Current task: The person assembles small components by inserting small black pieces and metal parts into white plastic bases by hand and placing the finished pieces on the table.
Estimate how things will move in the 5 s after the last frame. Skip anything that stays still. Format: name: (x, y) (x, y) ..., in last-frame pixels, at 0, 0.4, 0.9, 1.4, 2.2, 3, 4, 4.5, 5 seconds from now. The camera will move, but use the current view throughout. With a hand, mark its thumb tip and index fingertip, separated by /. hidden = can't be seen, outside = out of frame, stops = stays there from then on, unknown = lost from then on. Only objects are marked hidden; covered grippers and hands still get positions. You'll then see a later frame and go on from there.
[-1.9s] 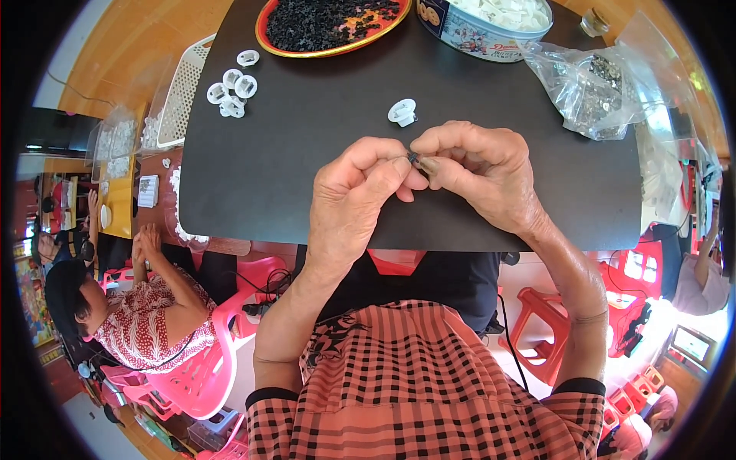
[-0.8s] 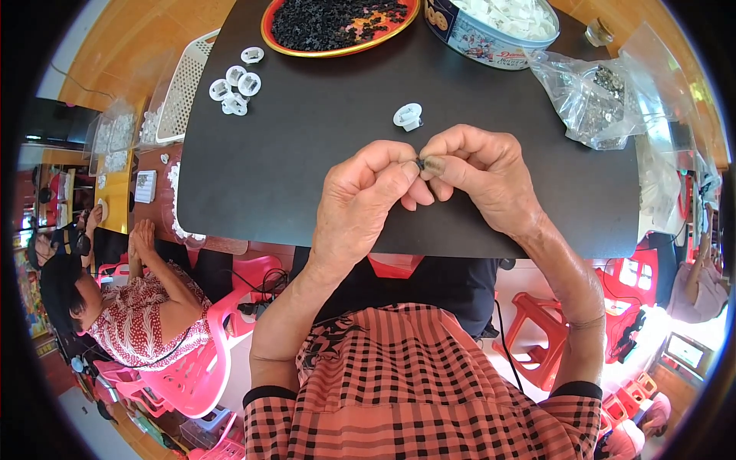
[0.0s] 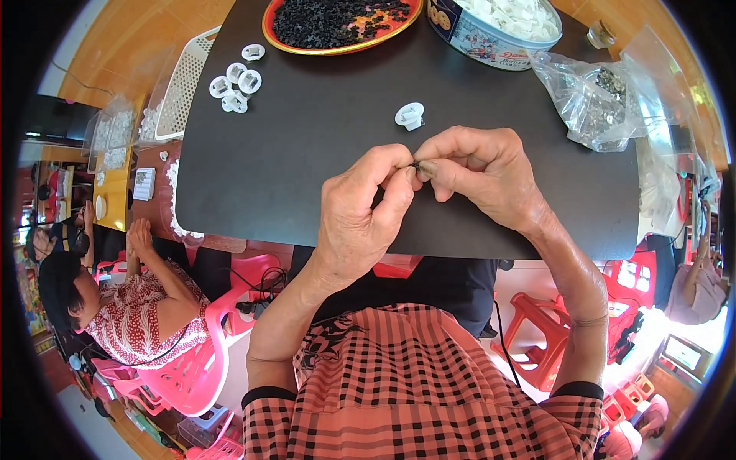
round white plastic base: (409, 115) (409, 115) (409, 115) (409, 115) (425, 95) (446, 69) (448, 109) (438, 126) (421, 160)
small black insert piece: (415, 166) (414, 170) (409, 175) (428, 122) (443, 109) (479, 74) (460, 98) (452, 127) (440, 153)
left hand: (407, 173)/(409, 166) (401, 168)/(410, 173) (395, 163)/(412, 188) (393, 143)/(401, 146) (410, 127)/(395, 105) (437, 85)/(451, 54) (453, 129)/(447, 96) (433, 137)/(433, 112) (391, 148)/(433, 141)
right hand: (428, 164)/(419, 166) (433, 172)/(426, 169) (432, 177)/(426, 172) (445, 129)/(440, 128) (451, 113)/(447, 115) (488, 77)/(485, 79) (473, 106)/(465, 107) (463, 129)/(459, 132) (457, 155)/(457, 153)

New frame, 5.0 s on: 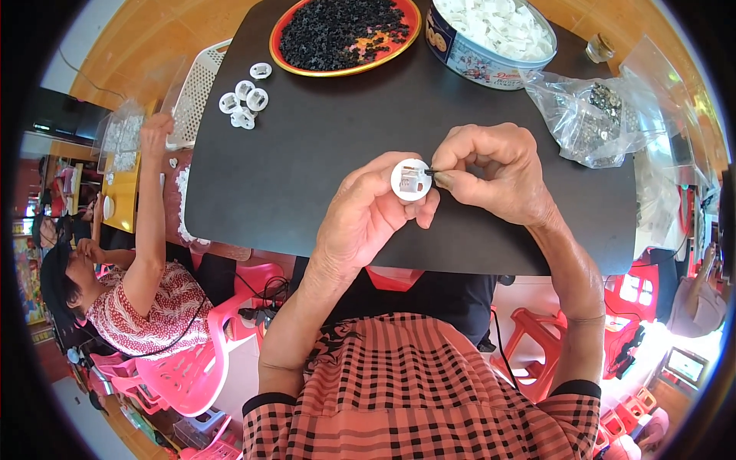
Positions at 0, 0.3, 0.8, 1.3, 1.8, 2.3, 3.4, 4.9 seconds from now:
small black insert piece: (429, 172) (425, 176) (425, 179) (424, 172) (418, 165) (422, 171) hidden (417, 184)
left hand: (383, 168)/(424, 161) (387, 171)/(425, 168) (399, 175)/(431, 178) (404, 171)/(432, 177) (399, 160)/(429, 169) (401, 166)/(430, 177) (400, 163)/(425, 172) (404, 181)/(436, 188)
right hand: (446, 175)/(445, 173) (440, 178)/(441, 176) (437, 185)/(442, 178) (438, 178)/(439, 173) (435, 170)/(432, 165) (433, 173)/(435, 174) (432, 165)/(425, 158) (423, 200)/(421, 178)

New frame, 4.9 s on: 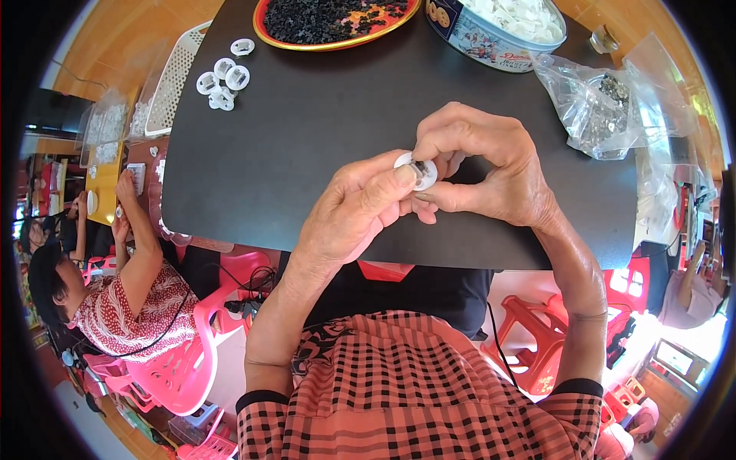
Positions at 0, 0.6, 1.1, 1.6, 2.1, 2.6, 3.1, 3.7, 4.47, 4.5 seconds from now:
round white plastic base: (419, 171) (412, 164) (409, 158) (412, 163) (413, 161) (415, 167) (406, 145) (411, 149) stops
small black insert piece: (419, 171) (414, 159) (408, 154) (414, 158) (415, 157) (412, 148) (408, 140) (411, 144) stops
left hand: (405, 168)/(439, 176) (413, 170)/(427, 166) (406, 164)/(421, 157) (407, 169)/(424, 158) (411, 170)/(427, 160) (415, 174)/(430, 170) (410, 159)/(407, 139) (406, 151)/(412, 143) stops
right hand: (424, 189)/(423, 164) (432, 173)/(417, 144) (431, 181)/(419, 150) (428, 183)/(420, 155) (432, 179)/(423, 152) (434, 185)/(426, 164) (435, 153)/(422, 134) (431, 153)/(413, 133) (428, 154)/(420, 141) (428, 154)/(420, 141)

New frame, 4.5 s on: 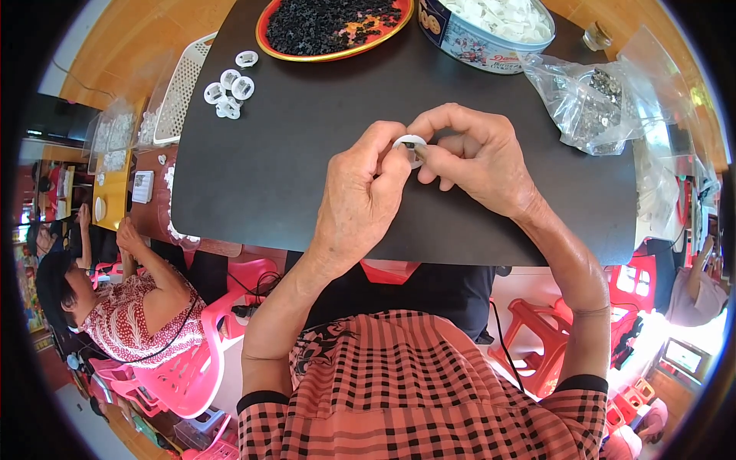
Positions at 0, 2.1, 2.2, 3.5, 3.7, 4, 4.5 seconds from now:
round white plastic base: (409, 149) (419, 127) (419, 126) (417, 133) (419, 134) (419, 133) (422, 122)
small black insert piece: (409, 146) (418, 126) (418, 123) (418, 125) (420, 126) (420, 129) (425, 117)
left hand: (401, 150)/(410, 144) (416, 128)/(422, 131) (413, 125)/(420, 128) (400, 115)/(419, 127) (406, 119)/(417, 126) (414, 135)/(419, 126) (428, 141)/(422, 105)
right hand: (423, 155)/(415, 143) (430, 131)/(427, 127) (431, 128)/(427, 125) (434, 127)/(423, 128) (434, 128)/(423, 127) (434, 132)/(427, 128) (441, 118)/(433, 125)

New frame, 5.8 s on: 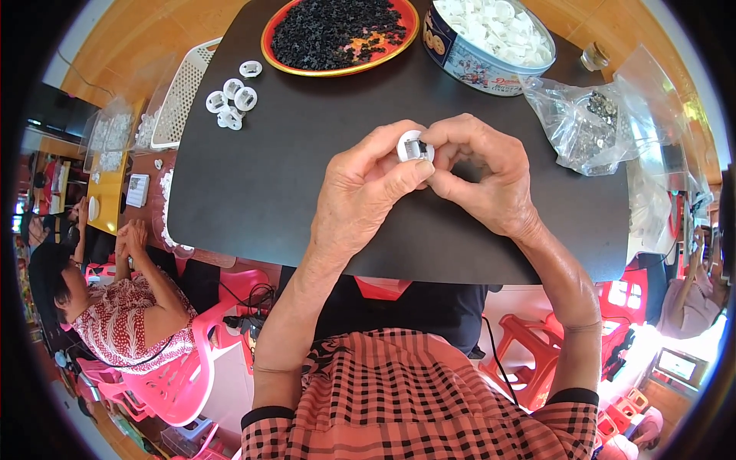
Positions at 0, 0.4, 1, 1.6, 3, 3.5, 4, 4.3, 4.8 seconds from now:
left hand: (427, 166)/(426, 133) (428, 170)/(426, 137) (404, 142)/(422, 137) (416, 146)/(420, 144) (401, 136)/(416, 132) stops

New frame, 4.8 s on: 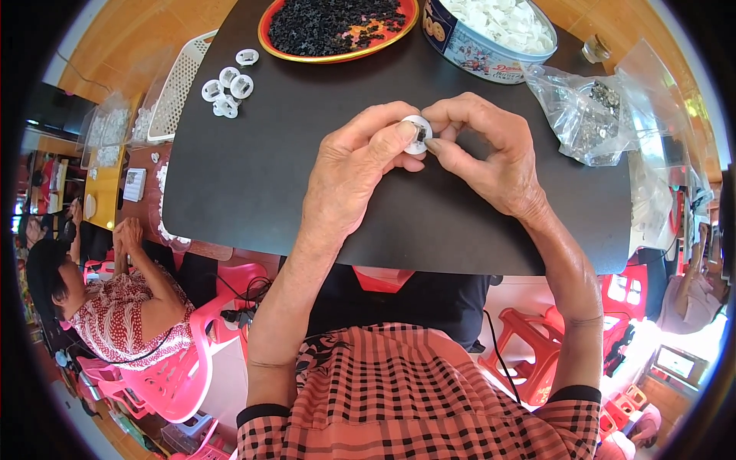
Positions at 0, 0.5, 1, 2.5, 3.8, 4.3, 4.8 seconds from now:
round white plastic base: (416, 135) (418, 141) (414, 133) (308, 133) (291, 138) (299, 140) (299, 138)
small black insert piece: (421, 135) (419, 134) (418, 134) (314, 131) (294, 134) (302, 136) (302, 133)
left hand: (406, 124)/(421, 117) (414, 130)/(424, 126) (396, 120)/(417, 116) (278, 131)/(306, 113) (282, 139)/(299, 117) (296, 138)/(307, 119) (246, 116)/(311, 108)
right hand: (437, 145)/(434, 122) (439, 144)/(437, 133) (427, 152)/(428, 130) (374, 142)/(366, 127) (374, 160)/(364, 144) stops

